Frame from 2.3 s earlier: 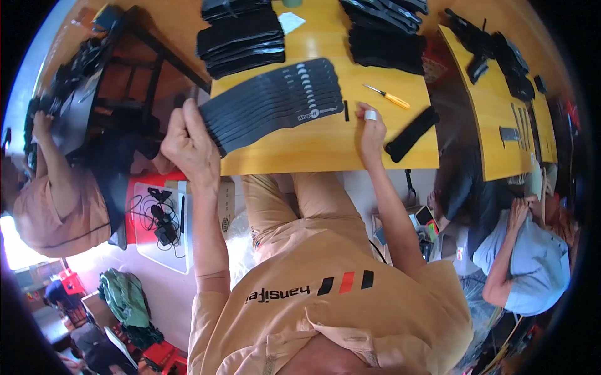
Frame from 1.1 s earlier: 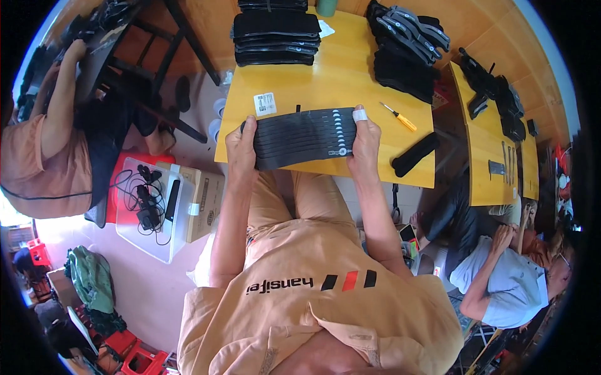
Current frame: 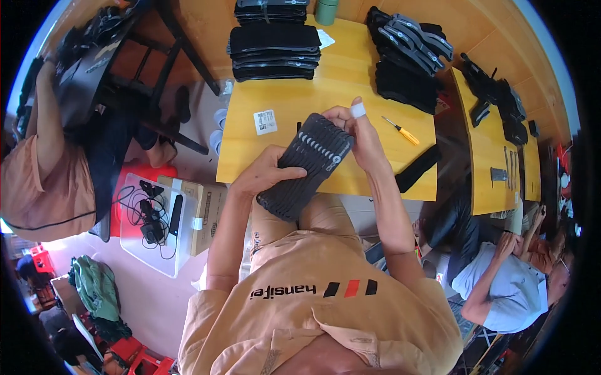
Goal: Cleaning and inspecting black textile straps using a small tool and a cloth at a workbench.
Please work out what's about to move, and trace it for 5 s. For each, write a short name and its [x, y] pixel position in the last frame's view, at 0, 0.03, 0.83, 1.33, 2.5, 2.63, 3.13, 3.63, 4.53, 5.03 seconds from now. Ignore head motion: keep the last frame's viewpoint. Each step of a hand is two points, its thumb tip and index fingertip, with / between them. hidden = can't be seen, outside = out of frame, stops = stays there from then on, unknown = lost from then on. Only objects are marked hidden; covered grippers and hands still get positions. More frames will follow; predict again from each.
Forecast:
fanned sheet of black straps: [305, 167] [305, 166] [277, 115] [278, 72] [271, 43] [272, 42] [279, 36] stops
left hand: [308, 177]/[313, 167] [307, 174]/[313, 166] [269, 105]/[271, 99] [236, 64]/[234, 58] [244, 49]/[236, 41] [245, 47]/[236, 39] [264, 19]/[258, 10] [296, 39]/[290, 23] [295, 44]/[292, 23] [213, 16]/[218, 18]
right hand: [340, 107]/[328, 127] [342, 106]/[328, 123] [311, 144]/[309, 143] [325, 75]/[325, 72] [306, 38]/[305, 34] [309, 34]/[308, 32] [317, 29]/[316, 28] [386, 85]/[376, 83] [438, 158]/[424, 153] [425, 137]/[409, 130]

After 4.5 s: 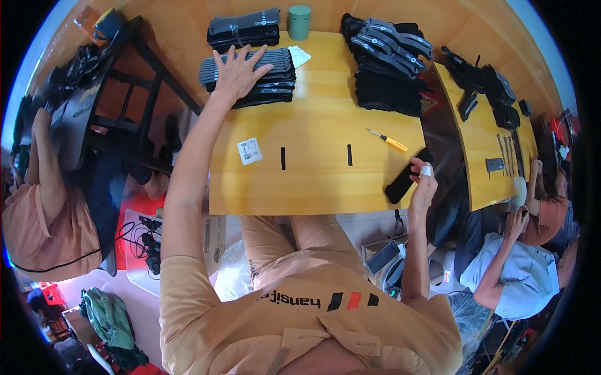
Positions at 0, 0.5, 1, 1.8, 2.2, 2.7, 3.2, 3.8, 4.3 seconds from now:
left hand: [268, 67]/[263, 46] [182, 51]/[189, 50] [186, 51]/[214, 62] [196, 50]/[224, 60] [199, 52]/[216, 65] [253, 51]/[244, 33] [260, 73]/[253, 53] [253, 70]/[247, 49] [252, 71]/[244, 47]
right hand: [427, 164]/[413, 160] [410, 145]/[394, 140] [314, 39]/[305, 49] [295, 41]/[282, 50] [301, 41]/[292, 48] [291, 41]/[291, 34] [275, 80]/[273, 60] [372, 117]/[368, 102] [405, 171]/[428, 164]

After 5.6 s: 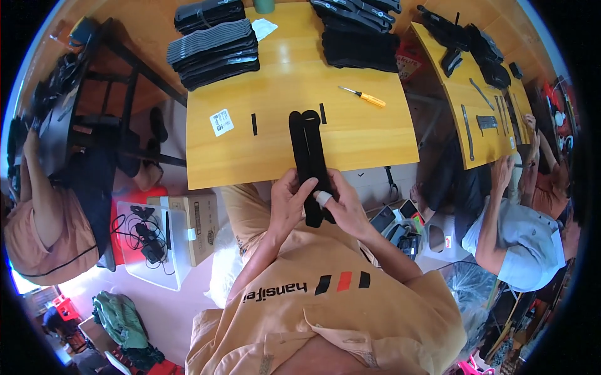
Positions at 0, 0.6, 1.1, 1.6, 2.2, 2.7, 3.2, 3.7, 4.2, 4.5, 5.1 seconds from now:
bundle of black straps: [302, 167] [213, 165] [267, 182] [245, 172] [205, 178] [206, 150] [203, 132] [200, 132] [196, 134] [199, 153] [195, 149]
bundle of black straps: [317, 164] [401, 128] [390, 131] stops
small yellow-handled screwdriver: [365, 97] [365, 97] [365, 97] [365, 97] [357, 95] [261, 168] [263, 168] [271, 174] [283, 182] [282, 188] [276, 176]
left hand: [313, 177]/[313, 173] [204, 166]/[224, 159] [253, 173]/[275, 184] [269, 181]/[281, 172] [221, 180]/[223, 168] [231, 154]/[232, 146] [243, 139]/[242, 130] [247, 137]/[244, 126] [262, 141]/[248, 126] [270, 143]/[253, 128] [267, 145]/[255, 129]
right hand: [321, 190]/[324, 169] [400, 149]/[414, 130] [341, 152]/[335, 118] [284, 192]/[282, 176] [363, 97]/[361, 90] [292, 173]/[268, 153] [295, 164]/[269, 143] [293, 165]/[279, 135] [298, 165]/[282, 134] [292, 163]/[281, 134] [293, 151]/[280, 123]

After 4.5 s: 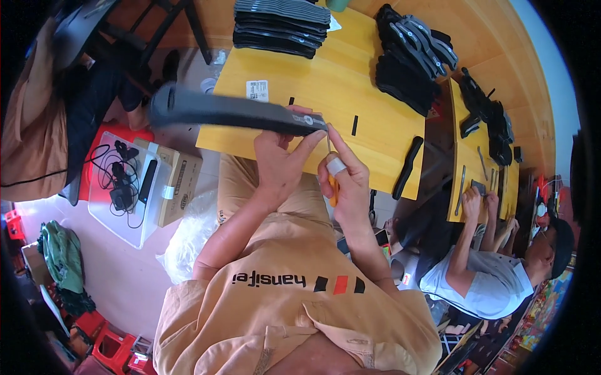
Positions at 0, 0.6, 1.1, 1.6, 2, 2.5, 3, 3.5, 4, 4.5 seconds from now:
bundle of black straps: [244, 112] [244, 107] [275, 85] [293, 92] [293, 96] [313, 107] [314, 117] [319, 167] [319, 180] [314, 211]
small yellow-handled screwdriver: [332, 183] [337, 170] [338, 159] [344, 159] [339, 166] [366, 186] [348, 171] [334, 201] [387, 196] [431, 190]
left hand: [321, 134]/[310, 113] [321, 135]/[315, 115] [317, 126]/[313, 113] [321, 132]/[323, 127] [326, 136]/[322, 128] [324, 167]/[330, 147] [320, 158]/[324, 148] [313, 213]/[329, 192] [308, 190]/[317, 197] [279, 224]/[291, 234]
right hand: [329, 161]/[329, 129] [336, 150]/[338, 119] [341, 154]/[334, 125] [340, 161]/[326, 135] [339, 157]/[330, 130] [347, 171]/[325, 155] [328, 172]/[330, 164] [323, 213]/[329, 221] [328, 196]/[328, 206] [463, 148]/[463, 155]

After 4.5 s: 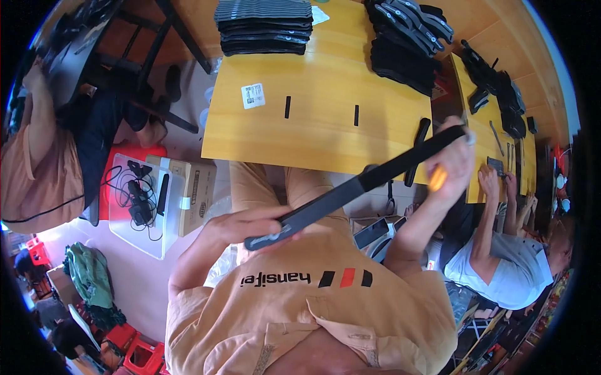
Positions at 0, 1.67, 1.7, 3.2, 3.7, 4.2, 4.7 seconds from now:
bundle of black straps: [315, 210] [253, 115] stops
single black strap: [413, 157] [329, 167] [327, 165] [321, 98] stops
small yellow-handled screwdriver: [439, 176] [376, 162] [376, 162] [371, 100] stops
left hand: [281, 226]/[296, 233] [331, 170]/[324, 171] [326, 170]/[320, 172] [287, 91]/[284, 91] [287, 90]/[282, 90] [286, 91]/[282, 89] [283, 92]/[275, 83]
right hand: [468, 127]/[469, 136] [357, 165]/[353, 159] [357, 165]/[354, 159] [358, 102]/[357, 102] stops

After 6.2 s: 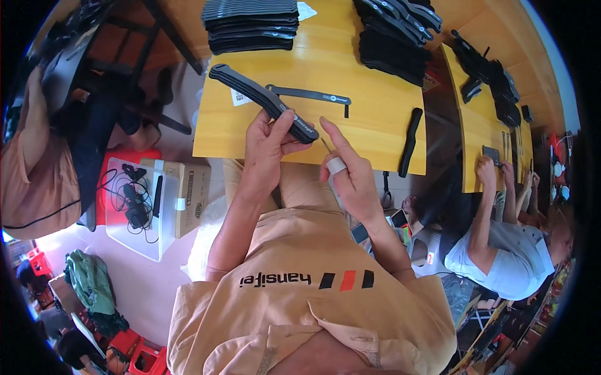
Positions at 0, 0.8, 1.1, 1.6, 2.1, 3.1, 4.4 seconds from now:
bundle of black straps: [265, 99] [274, 83] [271, 84] [252, 128] [235, 114] [265, 84] [290, 101]
small yellow-handled screwdriver: [335, 159] [350, 177] [352, 177] [340, 163] [334, 158] [336, 145] [336, 157]
left hand: [289, 112]/[293, 112] [321, 118]/[308, 104] [331, 131]/[320, 113] [326, 138]/[318, 120] [318, 131]/[308, 113] [313, 131]/[310, 110] [314, 144]/[320, 129]
right hand: [333, 158]/[325, 124] [344, 157]/[334, 126] [344, 155]/[336, 127] [338, 152]/[331, 123] [330, 145]/[325, 115] [335, 145]/[316, 124] [332, 162]/[314, 142]

